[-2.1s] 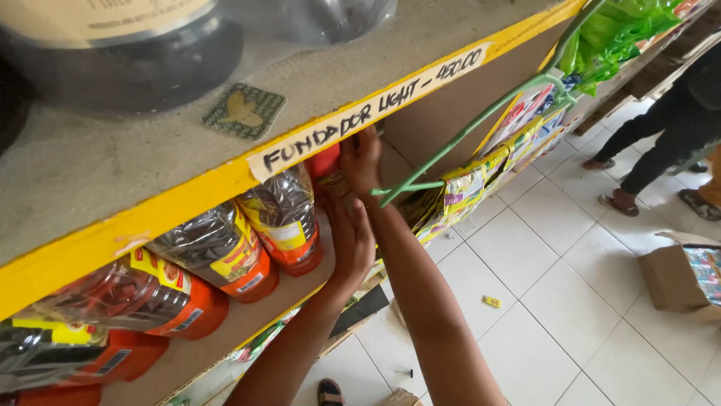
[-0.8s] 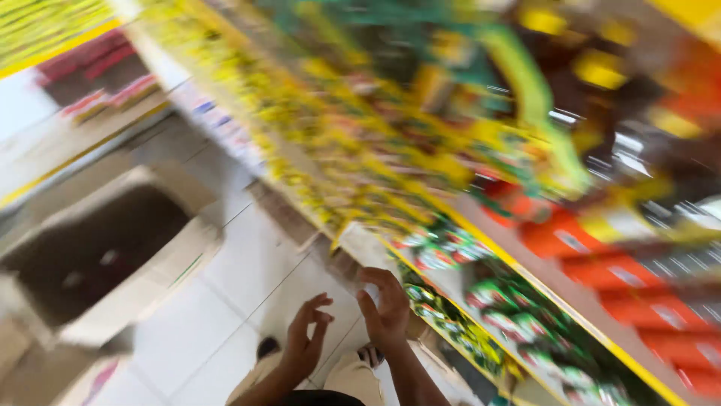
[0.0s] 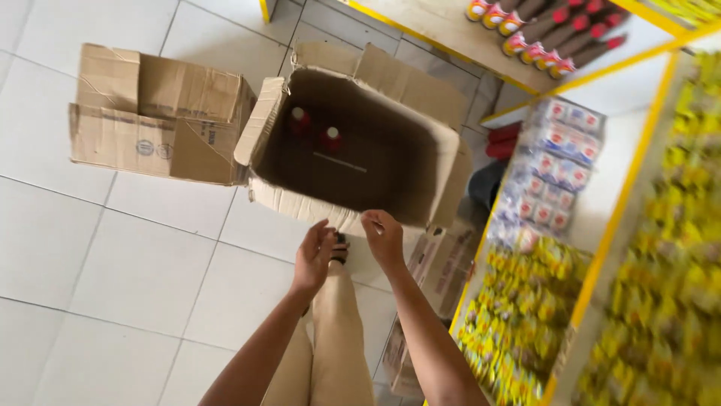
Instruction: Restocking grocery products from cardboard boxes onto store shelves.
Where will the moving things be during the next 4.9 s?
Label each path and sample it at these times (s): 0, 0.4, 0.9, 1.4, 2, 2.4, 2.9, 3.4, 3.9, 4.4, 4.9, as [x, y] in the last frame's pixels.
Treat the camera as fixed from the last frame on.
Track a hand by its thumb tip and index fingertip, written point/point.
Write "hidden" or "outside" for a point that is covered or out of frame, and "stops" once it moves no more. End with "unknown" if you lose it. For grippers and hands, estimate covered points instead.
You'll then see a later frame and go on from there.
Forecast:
red ketchup jug with white cap: [330, 139] [330, 139] [322, 107] [342, 124] [380, 237] [507, 395] outside outside outside outside outside
left hand: [329, 236]/[328, 222] [320, 124]/[306, 121] [321, 103]/[326, 118] [337, 136]/[332, 117] [364, 268]/[382, 214] outside/[535, 369] outside outside outside outside outside
right hand: [365, 219]/[365, 215] [342, 140]/[345, 127] [335, 130]/[335, 129] [352, 135]/[352, 128] [402, 268]/[403, 255] outside/[530, 395] outside outside outside outside outside

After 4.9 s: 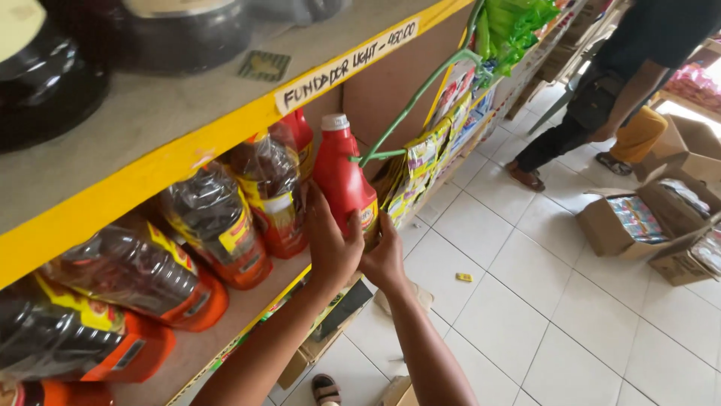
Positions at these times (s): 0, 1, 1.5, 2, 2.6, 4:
red ketchup jug with white cap: [344, 180] [358, 150] [340, 154] [314, 160] stops
left hand: [357, 213]/[312, 185] [369, 171]/[328, 149] [393, 166]/[369, 152] [429, 213]/[415, 184] outside outside
right hand: [340, 244]/[366, 211] [336, 204]/[341, 191] [369, 195]/[367, 179] [421, 205]/[408, 183] outside/[154, 394] outside

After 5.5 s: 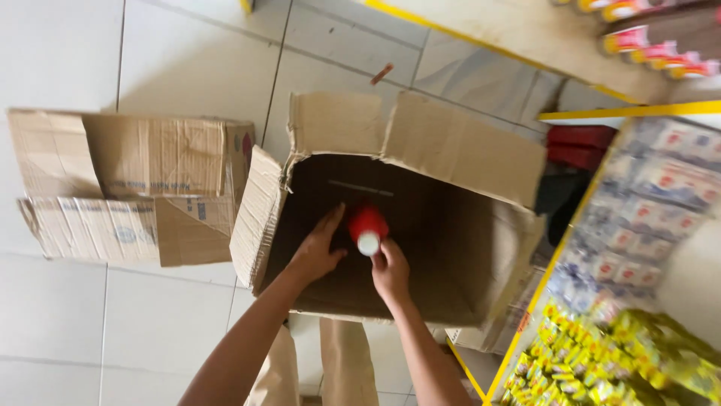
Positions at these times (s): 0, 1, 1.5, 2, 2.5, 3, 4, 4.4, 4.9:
red ketchup jug with white cap: [367, 228] outside outside outside outside outside outside outside hidden
left hand: [345, 254]/[341, 203] outside outside outside outside outside unknown
right hand: [375, 251]/[378, 241] outside outside outside outside outside outside outside outside

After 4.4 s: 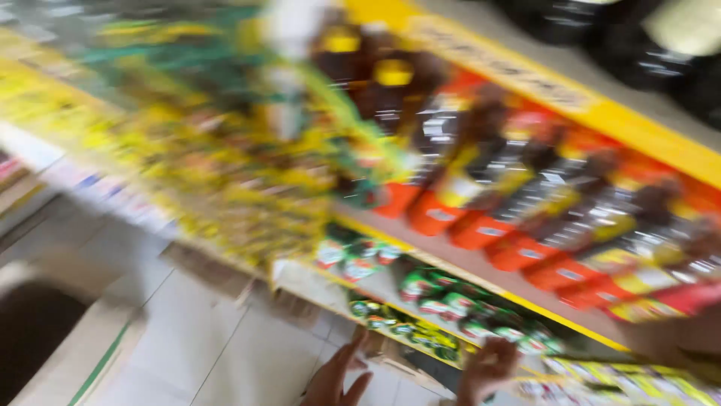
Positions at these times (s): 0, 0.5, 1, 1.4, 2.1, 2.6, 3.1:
left hand: [366, 374]/[357, 332] [75, 379]/[63, 368] outside outside outside outside outside
right hand: [496, 343]/[496, 343] [102, 340]/[100, 327] outside outside outside outside outside

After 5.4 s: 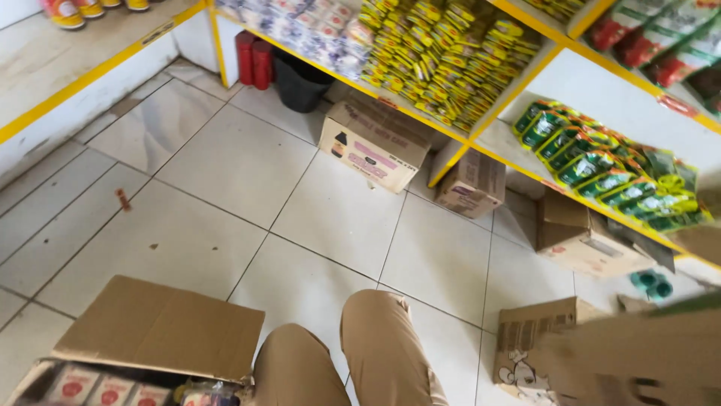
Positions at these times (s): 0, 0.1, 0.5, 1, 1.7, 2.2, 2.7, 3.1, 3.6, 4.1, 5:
Monde Nissin cardboard box of sachet packs: [146, 367] [146, 367] [146, 367] outside outside outside outside [145, 366] [219, 251] [215, 232] [240, 236]

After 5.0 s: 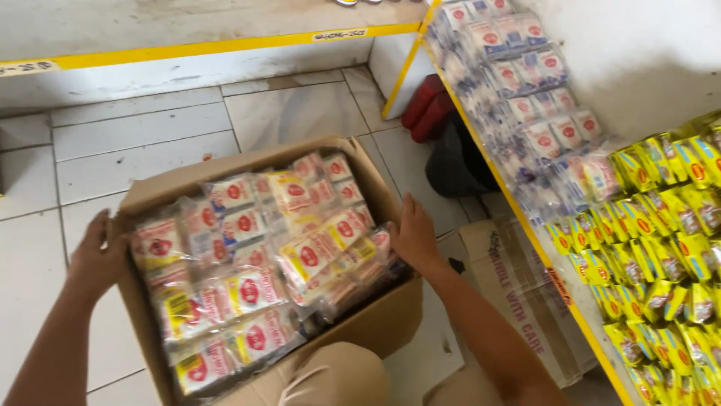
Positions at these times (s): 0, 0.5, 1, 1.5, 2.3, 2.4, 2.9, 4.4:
Monde Nissin cardboard box of sachet packs: [265, 271] [251, 274] [259, 273] [248, 269] [259, 254] stops
white, red and blue sachet pack: [355, 282] [355, 282] [355, 282] [355, 282] [360, 278] [373, 277] [536, 170] [547, 178]
left hand: [128, 235]/[105, 213] [135, 293]/[118, 289] [143, 304]/[138, 304] [144, 309]/[128, 305] [326, 317]/[321, 319] [334, 318]/[331, 321] [497, 196]/[493, 198] [339, 294]/[334, 291]
right hand: [389, 221]/[402, 195] [376, 224]/[379, 228] [370, 213]/[373, 210] [365, 223]/[363, 208] [378, 251]/[387, 240] [395, 248]/[401, 237] [573, 151]/[596, 131] [368, 254]/[371, 243]

